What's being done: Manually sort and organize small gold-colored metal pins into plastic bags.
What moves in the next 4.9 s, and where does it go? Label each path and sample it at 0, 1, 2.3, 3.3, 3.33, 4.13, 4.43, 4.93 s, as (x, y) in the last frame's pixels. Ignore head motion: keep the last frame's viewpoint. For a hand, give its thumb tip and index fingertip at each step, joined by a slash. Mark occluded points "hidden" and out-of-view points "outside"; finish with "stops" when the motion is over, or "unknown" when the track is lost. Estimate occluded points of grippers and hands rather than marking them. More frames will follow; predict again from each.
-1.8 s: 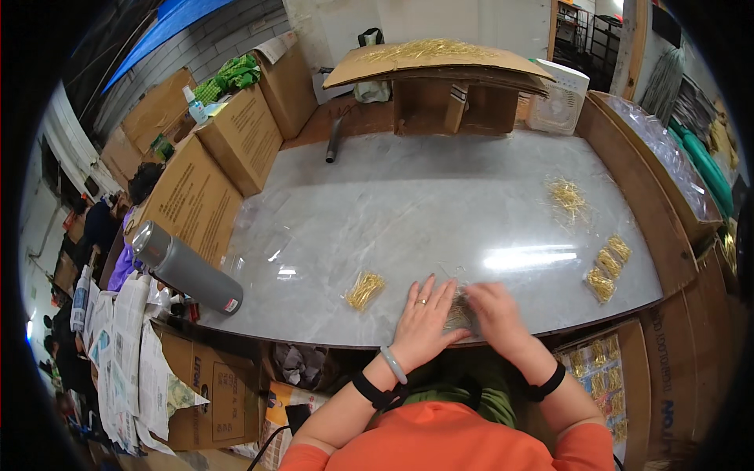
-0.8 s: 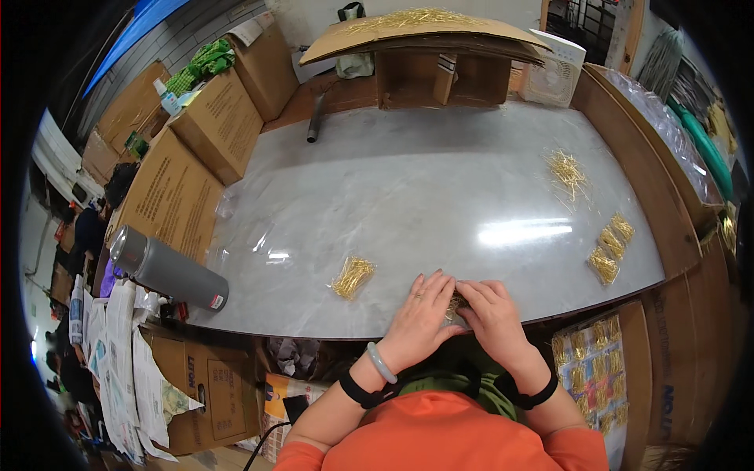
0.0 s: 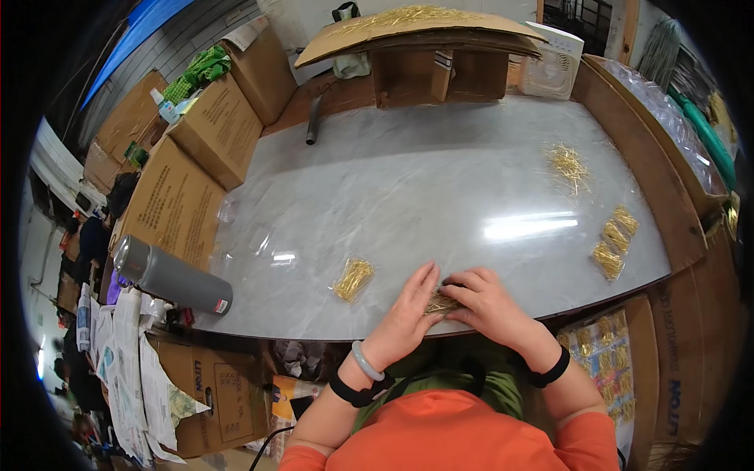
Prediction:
small bundle of gold pins: (442, 304) (454, 300) (429, 304) (421, 309) (421, 308) hidden hidden hidden
clear plastic box of gold pins: (352, 278) (352, 278) (352, 278) (402, 371) (406, 368) (410, 303) (414, 301) (441, 292)
left hand: (437, 316)/(435, 268) (439, 317)/(440, 281) (388, 321)/(383, 299) (382, 366)/(387, 371) (387, 364)/(392, 369) (396, 292)/(390, 295) (423, 322)/(400, 281) (443, 311)/(425, 267)
right hand: (452, 319)/(442, 284) (464, 312)/(463, 273) (452, 311)/(440, 287) (441, 314)/(430, 295) (441, 316)/(429, 297) (430, 301)/(425, 284) (432, 303)/(426, 285) (479, 287)/(475, 265)

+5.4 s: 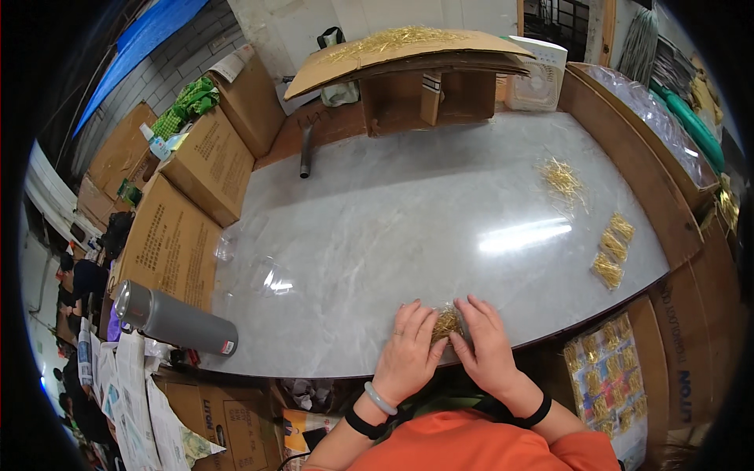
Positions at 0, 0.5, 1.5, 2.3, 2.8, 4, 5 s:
clear plastic box of gold pins: (445, 325) (446, 328) (439, 331) (428, 328) (440, 328) (460, 322) (467, 319)
left hand: (443, 340)/(435, 310) (443, 343)/(438, 312) (443, 347)/(427, 305) (442, 346)/(393, 289) (438, 355)/(402, 291) (433, 356)/(412, 296) (457, 340)/(454, 309)
right hand: (454, 335)/(461, 301) (459, 345)/(458, 319) (452, 331)/(453, 308) (421, 332)/(431, 303) (433, 331)/(443, 311) (448, 330)/(457, 300) (481, 329)/(481, 301)

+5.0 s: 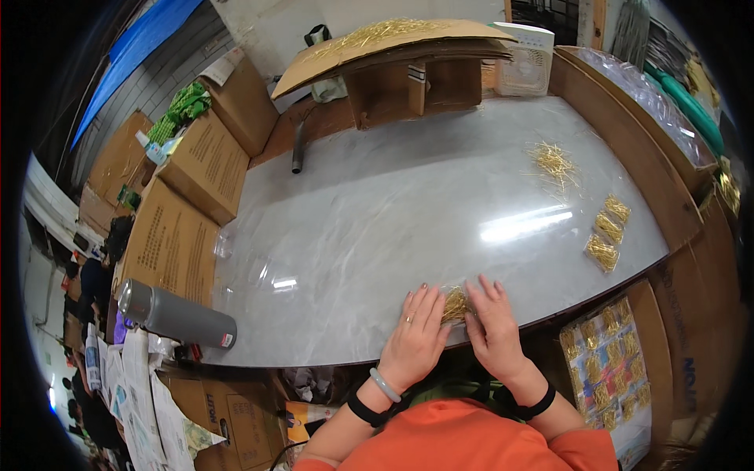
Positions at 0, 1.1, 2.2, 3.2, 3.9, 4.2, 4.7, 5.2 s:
clear plastic box of gold pins: (455, 305) (450, 313) (437, 315) (438, 302) (451, 308) (439, 308) (429, 311) (438, 315)
left hand: (446, 328)/(442, 295) (444, 330)/(441, 300) (446, 338)/(402, 278) (430, 321)/(416, 281) (436, 322)/(438, 294) (434, 323)/(426, 282) (443, 335)/(386, 273) (441, 340)/(413, 278)
right hand: (470, 316)/(468, 286) (457, 318)/(461, 289) (429, 324)/(439, 292) (440, 326)/(440, 287) (450, 317)/(448, 287) (444, 319)/(445, 293) (422, 312)/(435, 284) (427, 324)/(438, 285)

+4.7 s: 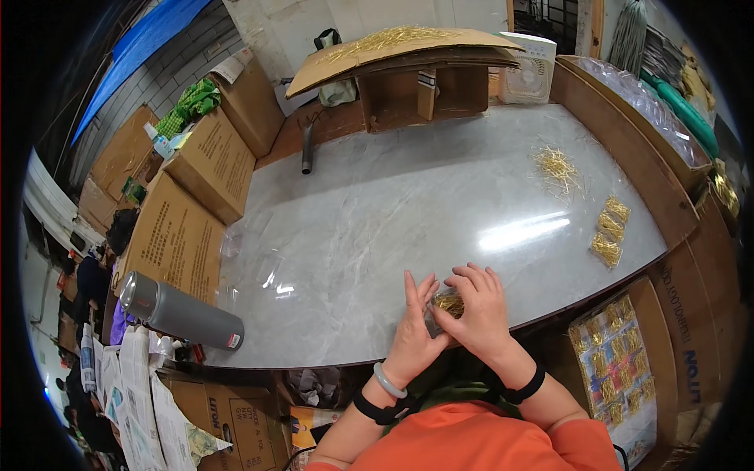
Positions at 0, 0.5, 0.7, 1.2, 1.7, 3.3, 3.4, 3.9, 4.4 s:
clear plastic box of gold pins: (447, 306) (455, 310) (461, 307) (464, 302) (455, 309) (462, 298) (459, 300) (469, 294) (470, 291)
left hand: (460, 330)/(405, 269) (458, 335)/(432, 273) (458, 327)/(446, 280) (456, 320)/(454, 290) (446, 315)/(450, 288) (432, 309)/(418, 277) (439, 311)/(427, 278) (463, 307)/(451, 274) (460, 307)/(455, 274)
right hand: (439, 308)/(451, 280) (444, 319)/(455, 280) (467, 319)/(475, 275) (468, 318)/(474, 288) (462, 313)/(458, 288) (454, 315)/(465, 279) (454, 316)/(465, 280) (487, 302)/(493, 265) (469, 308)/(472, 279)

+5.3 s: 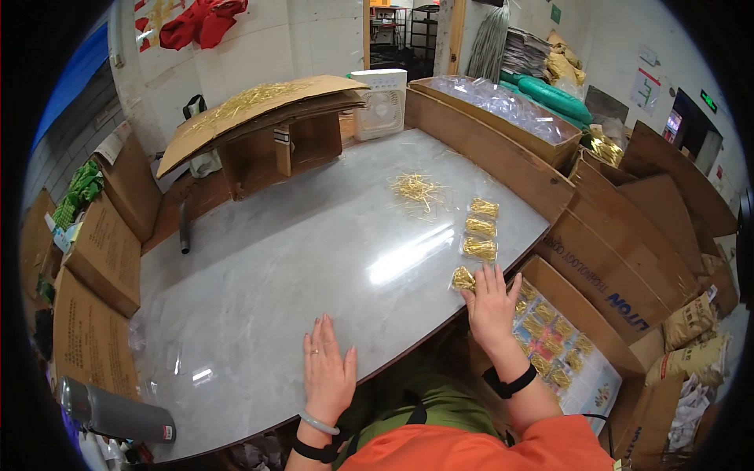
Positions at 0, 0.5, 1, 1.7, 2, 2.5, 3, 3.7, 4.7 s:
clear plastic box of gold pins: (465, 279) (467, 242) (469, 244) stops
loose pile of gold pins: (416, 190) (416, 190) (409, 184) (335, 236) (334, 230) (324, 243) (327, 245) (328, 244) (343, 232)
empty clear plastic box: hidden hidden hidden (145, 392) (145, 392) (145, 392) (145, 392) (146, 385) (256, 381)
bunch of empty clear plastic boxes: (138, 336) (138, 336) (138, 336) (138, 336) (138, 336) (129, 329) (176, 335) (206, 354) (206, 354)
left hand: (352, 350)/(324, 317) (353, 351)/(324, 320) (341, 358)/(305, 337) (341, 351)/(308, 330) (219, 334)/(197, 312) (167, 323)/(146, 307) (225, 343)/(215, 319) (160, 373)/(149, 371) (340, 365)/(325, 343)
right hand: (462, 292)/(479, 270) (463, 251)/(480, 225) (400, 201)/(412, 179) (344, 214)/(338, 219) (340, 216)/(329, 223) (338, 224)/(325, 223) (342, 221)/(328, 219) (332, 232)/(326, 230) (349, 217)/(340, 218)

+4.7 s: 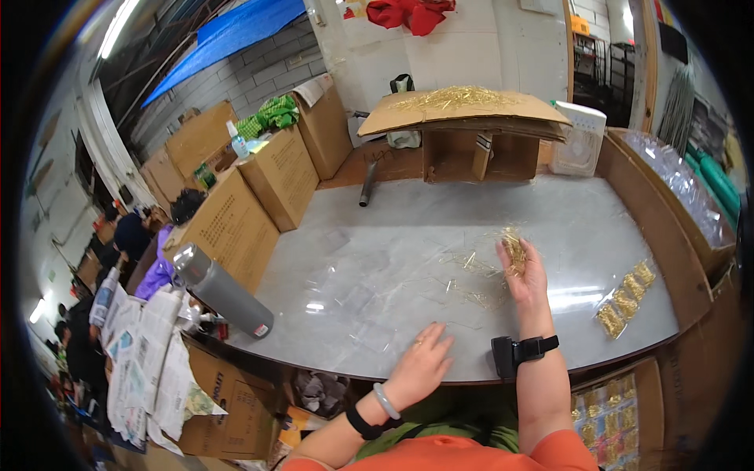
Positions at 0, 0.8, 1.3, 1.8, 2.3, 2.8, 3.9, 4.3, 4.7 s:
loose pile of gold pins: (512, 251) (550, 227) (565, 232) (564, 226) (556, 263) (541, 263) (471, 322) (465, 330) (460, 341)
left hand: (449, 360)/(449, 336) (479, 361)/(470, 333) (479, 364)/(474, 336) (476, 360)/(473, 334) (474, 362)/(469, 336) (475, 362)/(465, 328) (457, 365)/(443, 323) (446, 369)/(438, 326) (444, 367)/(430, 323)
right hand: (523, 240)/(515, 237) (548, 221)/(554, 219) (569, 226)/(572, 224) (570, 227)/(572, 220) (568, 253)/(568, 247) (543, 261)/(543, 256) (473, 350)/(479, 328) (461, 357)/(474, 324) (481, 360)/(499, 324)

